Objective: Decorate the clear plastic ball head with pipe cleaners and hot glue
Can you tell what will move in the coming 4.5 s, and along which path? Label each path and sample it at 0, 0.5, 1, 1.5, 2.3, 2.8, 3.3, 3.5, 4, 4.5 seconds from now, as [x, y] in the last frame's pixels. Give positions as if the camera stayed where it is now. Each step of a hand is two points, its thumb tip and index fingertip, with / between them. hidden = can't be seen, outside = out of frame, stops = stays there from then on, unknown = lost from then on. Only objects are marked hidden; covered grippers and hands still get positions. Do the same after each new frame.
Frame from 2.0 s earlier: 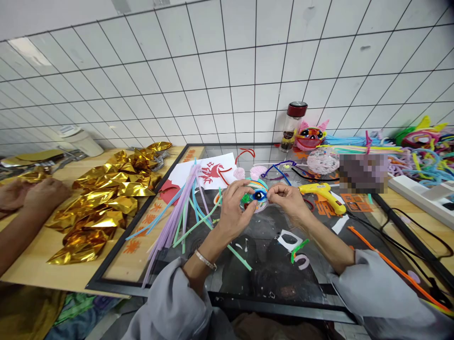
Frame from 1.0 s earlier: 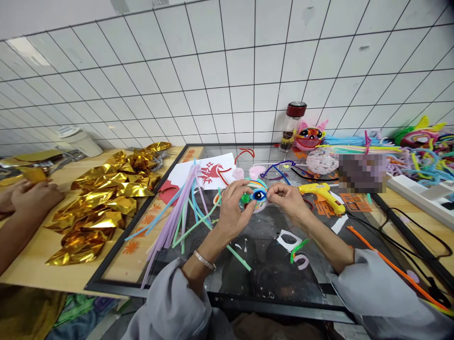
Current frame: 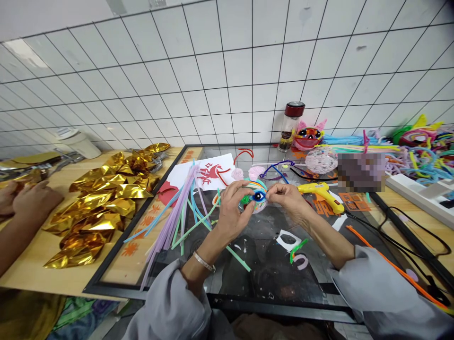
right hand: [266, 197]/[269, 198] [265, 197]/[268, 199] [265, 198]/[269, 199] [264, 199]/[268, 199] [264, 200]/[271, 198] [264, 198]/[264, 199] [268, 198]/[260, 201] stops

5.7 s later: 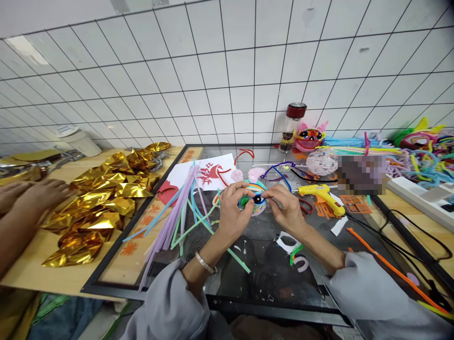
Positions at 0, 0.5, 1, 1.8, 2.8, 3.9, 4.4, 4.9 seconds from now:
right hand: [268, 198]/[262, 199] [269, 197]/[261, 198] [266, 198]/[261, 199] [263, 200]/[267, 190] [264, 201]/[269, 195] [265, 201]/[264, 200] stops

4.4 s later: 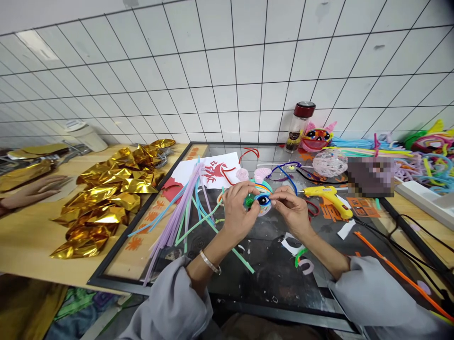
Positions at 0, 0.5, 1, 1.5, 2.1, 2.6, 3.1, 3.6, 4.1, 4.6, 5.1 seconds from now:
left hand: [254, 202]/[259, 197] [254, 202]/[259, 197] [254, 202]/[259, 197] [254, 202]/[259, 197] [254, 202]/[259, 197] [254, 202]/[259, 196] [253, 202]/[252, 185] [254, 203]/[255, 188] stops
right hand: [272, 202]/[269, 199] [271, 201]/[270, 201] [271, 201]/[270, 201] [270, 201]/[272, 199] [272, 201]/[269, 203] [270, 201]/[273, 201] [271, 200]/[270, 184] stops

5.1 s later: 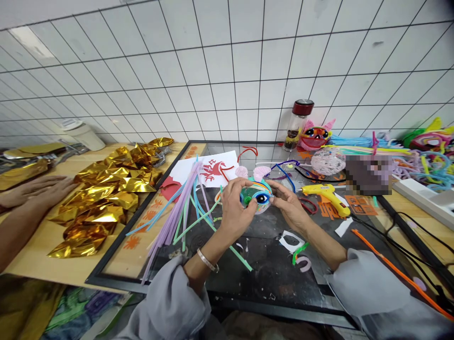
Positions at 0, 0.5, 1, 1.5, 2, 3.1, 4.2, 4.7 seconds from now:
right hand: [268, 199]/[265, 183] [268, 199]/[265, 183] [268, 199]/[265, 183] [268, 199]/[265, 183] [268, 200]/[265, 182] [269, 199]/[273, 178] stops

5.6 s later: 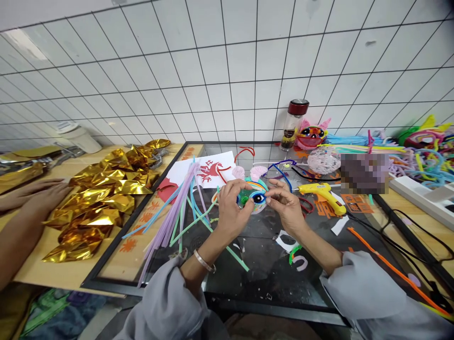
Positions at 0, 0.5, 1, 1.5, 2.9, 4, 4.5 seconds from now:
right hand: [265, 200]/[266, 196] [265, 200]/[264, 195] [265, 200]/[263, 196] [266, 197]/[263, 187] [265, 198]/[260, 188] [266, 198]/[264, 198] [263, 197]/[264, 197]

